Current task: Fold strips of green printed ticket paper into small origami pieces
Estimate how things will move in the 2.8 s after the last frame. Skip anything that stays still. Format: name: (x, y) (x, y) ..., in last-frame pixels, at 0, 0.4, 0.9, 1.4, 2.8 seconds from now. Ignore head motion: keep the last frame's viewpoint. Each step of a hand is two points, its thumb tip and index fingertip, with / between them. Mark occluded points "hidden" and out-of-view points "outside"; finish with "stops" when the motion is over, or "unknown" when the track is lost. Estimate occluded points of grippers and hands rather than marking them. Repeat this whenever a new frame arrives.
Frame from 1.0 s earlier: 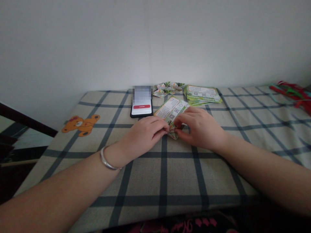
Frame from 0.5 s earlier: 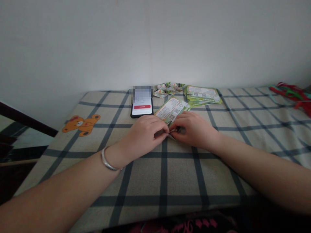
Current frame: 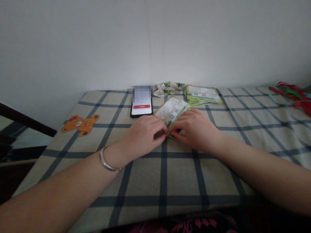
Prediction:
right hand: (173, 133)/(172, 134) (178, 133)/(172, 134) (176, 135)/(174, 136) (183, 134)/(180, 135) (177, 132)/(180, 134)

